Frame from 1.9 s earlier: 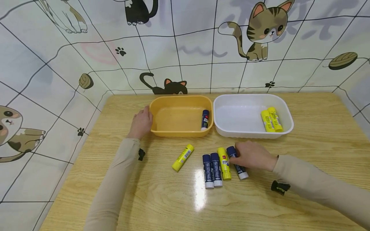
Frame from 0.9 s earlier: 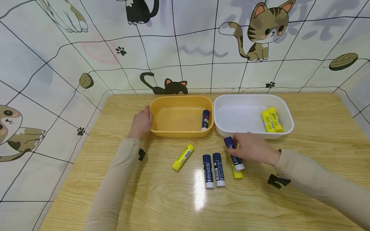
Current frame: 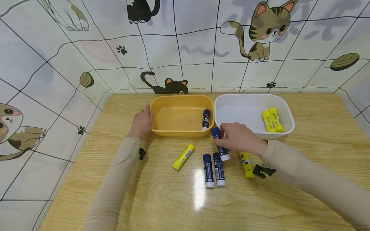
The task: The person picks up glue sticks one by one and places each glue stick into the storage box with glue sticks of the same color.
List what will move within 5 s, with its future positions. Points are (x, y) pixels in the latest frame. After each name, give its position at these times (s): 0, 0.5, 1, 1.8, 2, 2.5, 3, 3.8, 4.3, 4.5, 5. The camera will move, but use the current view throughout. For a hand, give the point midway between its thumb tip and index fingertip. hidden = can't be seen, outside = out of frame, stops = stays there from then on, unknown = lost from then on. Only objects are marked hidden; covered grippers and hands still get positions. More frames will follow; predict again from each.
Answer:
dark blue glue stick: (220, 144) (213, 134) (206, 124) (202, 112) (200, 111) (198, 114) (199, 117) (199, 122) stops
right hand: (221, 140) (215, 131) (208, 121) (204, 109) (202, 108) (199, 110) (198, 116) (201, 117) (204, 113) (212, 117) (229, 122)

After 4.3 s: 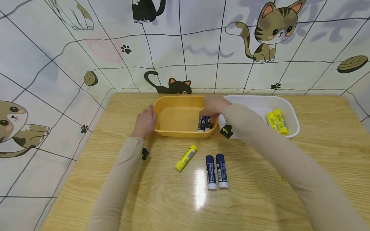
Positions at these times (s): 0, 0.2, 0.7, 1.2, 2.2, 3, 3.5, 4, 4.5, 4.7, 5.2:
yellow glue stick: (302, 172) (302, 172) (302, 172) (302, 172) (302, 172) (302, 165) (297, 165) (294, 165) (290, 166) (287, 167) (283, 167)
right hand: (207, 114) (216, 118) (233, 124) (250, 132) (282, 142) (297, 156) (291, 160) (286, 159) (282, 159) (280, 160) (274, 161)

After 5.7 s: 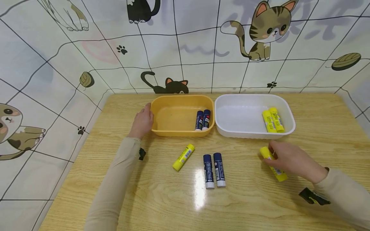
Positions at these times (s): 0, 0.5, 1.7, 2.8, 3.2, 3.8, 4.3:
yellow glue stick: (273, 164) (274, 161) (274, 143) (271, 122) (267, 113) (262, 114) (261, 118)
right hand: (269, 159) (270, 157) (272, 138) (270, 115) (264, 107) (260, 111) (260, 113)

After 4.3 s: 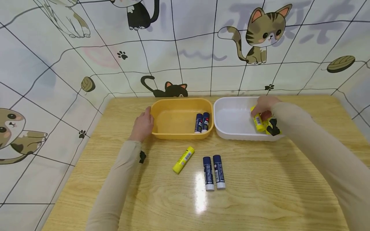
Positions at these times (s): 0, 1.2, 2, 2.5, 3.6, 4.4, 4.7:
yellow glue stick: (258, 119) (245, 124) stops
right hand: (258, 115) (253, 122) (235, 132) (229, 149) (222, 168) stops

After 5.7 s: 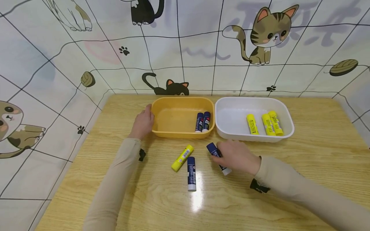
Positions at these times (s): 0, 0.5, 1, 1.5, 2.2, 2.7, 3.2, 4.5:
dark blue glue stick: (219, 158) (215, 154) (211, 147) (209, 140) (202, 127) (199, 118) (196, 116) (193, 121)
right hand: (219, 157) (215, 153) (211, 146) (209, 141) (203, 128) (200, 117) (197, 116) (194, 117)

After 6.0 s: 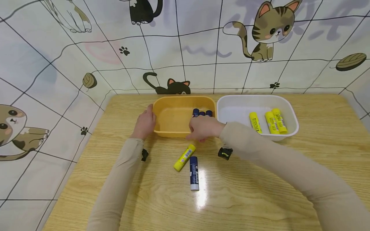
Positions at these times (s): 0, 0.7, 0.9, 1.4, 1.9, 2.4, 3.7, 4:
right hand: (193, 140) (191, 166) (192, 174) (193, 173) (194, 177) (193, 176) (192, 176) (191, 174)

